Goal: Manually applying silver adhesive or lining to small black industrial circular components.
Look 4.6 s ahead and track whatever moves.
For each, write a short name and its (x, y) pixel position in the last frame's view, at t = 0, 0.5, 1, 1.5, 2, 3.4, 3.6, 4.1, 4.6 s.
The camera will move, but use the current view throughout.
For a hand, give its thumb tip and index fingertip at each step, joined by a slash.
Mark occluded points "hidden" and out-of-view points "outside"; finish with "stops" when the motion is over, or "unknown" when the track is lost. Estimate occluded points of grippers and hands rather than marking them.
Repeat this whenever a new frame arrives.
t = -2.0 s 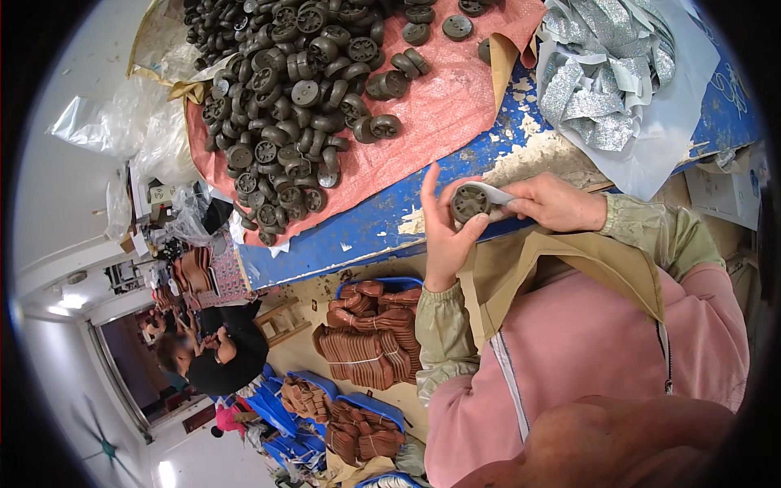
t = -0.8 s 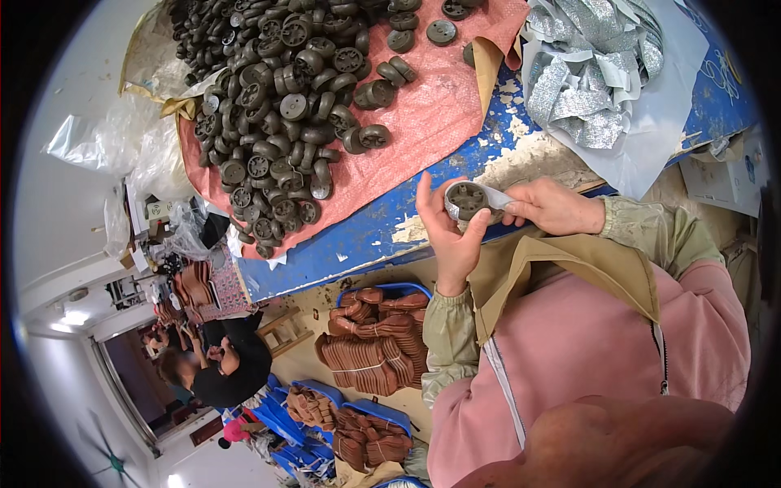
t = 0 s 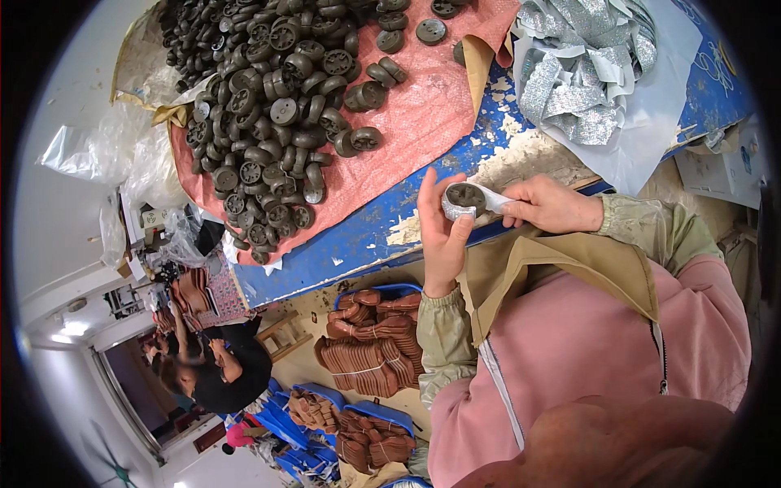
black plastic wheel: (463, 199) (478, 195) (476, 197) (487, 198) (489, 202) (500, 199) (496, 198) (474, 204) (480, 203)
silver glitter strip: (492, 200) (473, 207) (475, 197) (487, 199) (488, 203) (507, 213) (506, 211) (475, 186) (473, 187)
left hand: (472, 213)/(430, 170) (491, 206)/(458, 175) (468, 197)/(455, 174) (511, 216)/(473, 174) (509, 221)/(481, 176) (470, 173)/(496, 175) (469, 172)/(490, 171) (445, 182)/(474, 180) (437, 191)/(476, 173)
right hand: (504, 209)/(504, 216) (498, 205)/(499, 214) (503, 205)/(497, 191) (505, 209)/(514, 201) (500, 209)/(486, 169) (497, 180)/(469, 175) (503, 183)/(473, 173) (490, 207)/(459, 182) (488, 225)/(460, 183)

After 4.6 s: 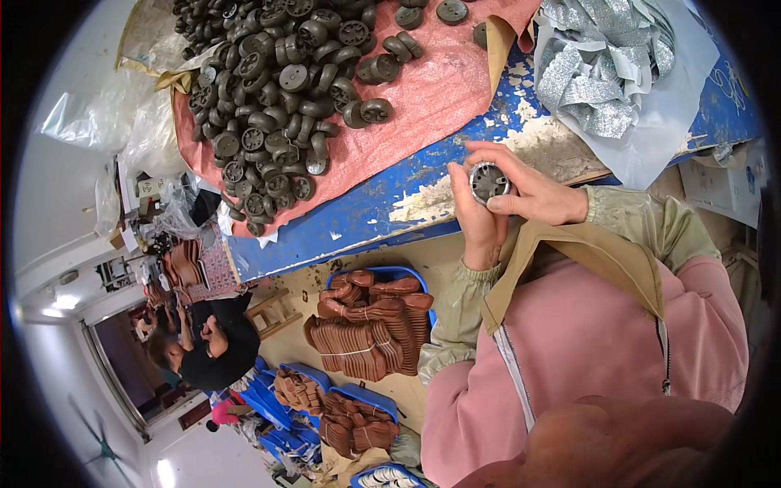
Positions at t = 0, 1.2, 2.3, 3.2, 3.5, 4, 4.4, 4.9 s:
black plastic wheel: (489, 183) (490, 187) (494, 211) (489, 196) (485, 194) (482, 193) (485, 191) (492, 199)
silver glitter strip: (483, 166) (504, 179) (497, 194) (483, 179) (485, 178) (479, 178) (481, 177) (490, 213)
left hand: (446, 167)/(487, 153) (469, 182)/(487, 161) (478, 187)/(502, 187) (454, 167)/(485, 169) (452, 167)/(483, 169) (443, 172)/(479, 164) (443, 176)/(478, 160) (448, 178)/(486, 170)
right hand: (496, 206)/(471, 160) (503, 204)/(480, 167) (506, 177)/(477, 173) (491, 184)/(466, 173) (494, 194)/(467, 166) (496, 208)/(468, 170) (493, 210)/(466, 174) (485, 188)/(466, 183)

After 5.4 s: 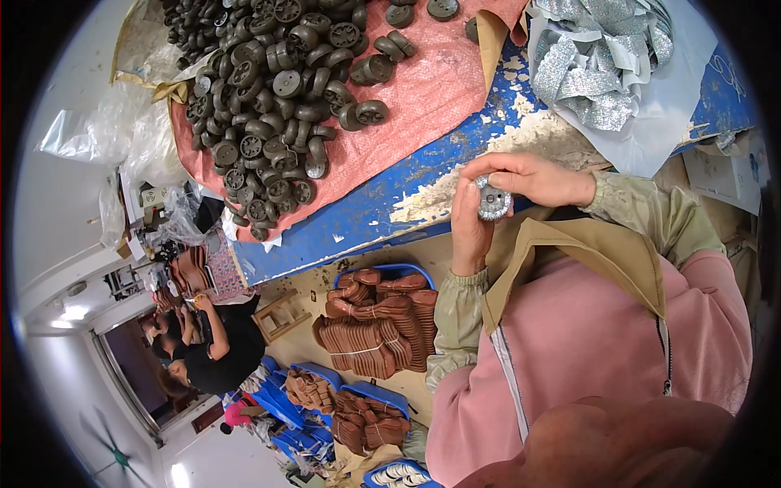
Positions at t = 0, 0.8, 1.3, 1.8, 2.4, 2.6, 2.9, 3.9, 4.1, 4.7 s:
silver glitter strip: (491, 212) (495, 192) hidden hidden hidden hidden hidden hidden hidden hidden
silver glitter strip: hidden (553, 69) (553, 69) (553, 69) (553, 69) (553, 69) (545, 76) (515, 145) (511, 153) (510, 170)
left hand: (465, 182)/(487, 165) (469, 162)/(480, 138) (450, 164)/(446, 154) (461, 163)/(459, 155) (533, 128)/(524, 110) (555, 104)/(531, 71) (537, 103)/(517, 78) (511, 168)/(497, 134) (498, 168)/(493, 158) (515, 176)/(506, 182)
right hand: (491, 179)/(468, 179) (503, 202)/(477, 160) (498, 159)/(479, 128) (574, 7)/outside (576, 53)/(574, 46) (581, 86)/(580, 69) (582, 102)/(581, 83) (528, 142)/(508, 108) (530, 149)/(518, 127) (523, 178)/(522, 162)

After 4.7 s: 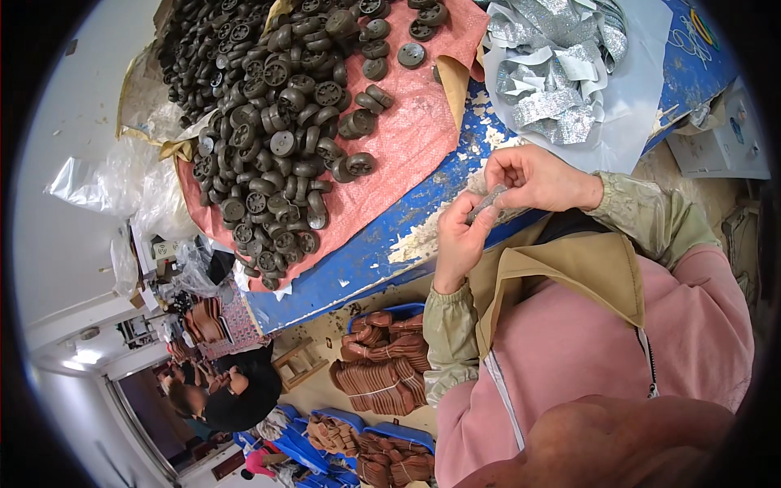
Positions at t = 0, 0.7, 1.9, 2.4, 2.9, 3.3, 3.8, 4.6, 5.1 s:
silver glitter strip: (488, 200) (476, 201) (439, 209) (401, 233) (403, 233) (405, 231) (405, 236) (457, 231) (460, 231)
left hand: (494, 205)/(487, 212) (482, 213)/(481, 213) (392, 215)/(399, 209) (361, 201)/(371, 215) (367, 203)/(363, 201) (372, 203)/(382, 215) (367, 213)/(372, 218) (449, 222)/(450, 208) (449, 217)/(452, 213)
right hand: (499, 205)/(496, 191) (517, 174)/(513, 150) (485, 212)/(482, 203) (453, 244)/(446, 238) (450, 245)/(445, 246) (456, 246)/(444, 249) (450, 238)/(450, 231) (460, 209)/(452, 200) (466, 213)/(460, 203)

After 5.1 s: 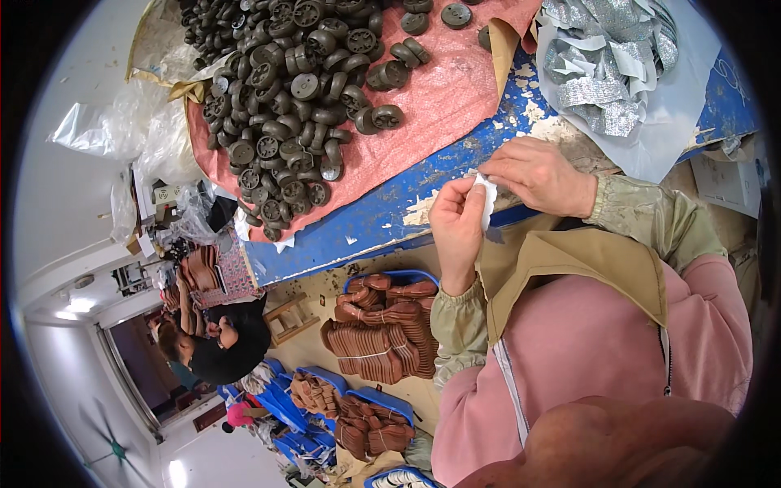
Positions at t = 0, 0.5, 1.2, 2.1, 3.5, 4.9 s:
silver glitter strip: (487, 201) (497, 206) (494, 206) (502, 193) (535, 178) (526, 196)
black plastic wheel: (387, 117) (387, 117) (387, 117) (387, 117) (386, 120) (446, 180)
left hand: (477, 185)/(481, 181) (489, 195)/(491, 191) (508, 208)/(492, 182) (500, 201)/(510, 211) (402, 124)/(367, 114) (450, 208)/(423, 158)
right hand: (497, 184)/(493, 172) (503, 187)/(502, 182) (497, 172)/(509, 189) (503, 181)/(498, 180) (531, 163)/(526, 166) (510, 177)/(507, 176)

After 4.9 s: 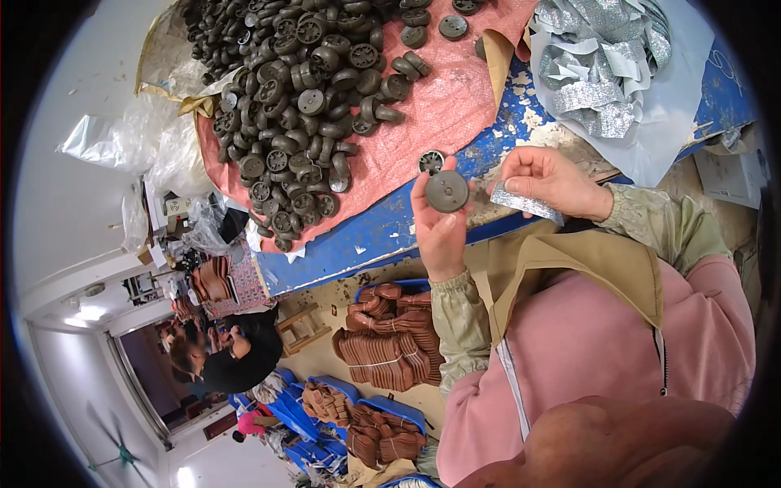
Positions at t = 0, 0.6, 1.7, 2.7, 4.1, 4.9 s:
silver glitter strip: (525, 203) (525, 197) (523, 206) (523, 206) (495, 199) (508, 198)
black plastic wheel: (447, 190) (488, 188) (486, 186) (485, 187) (473, 208) (482, 203)
left hand: (452, 217)/(425, 170) (503, 208)/(464, 165) (509, 208)/(465, 162) (500, 196)/(468, 163) (493, 206)/(462, 186) (502, 216)/(439, 172)
right hand: (508, 184)/(505, 183) (515, 179)/(514, 180) (508, 188)/(515, 192) (505, 186)/(511, 186) (512, 203)/(500, 198) (522, 206)/(513, 205)

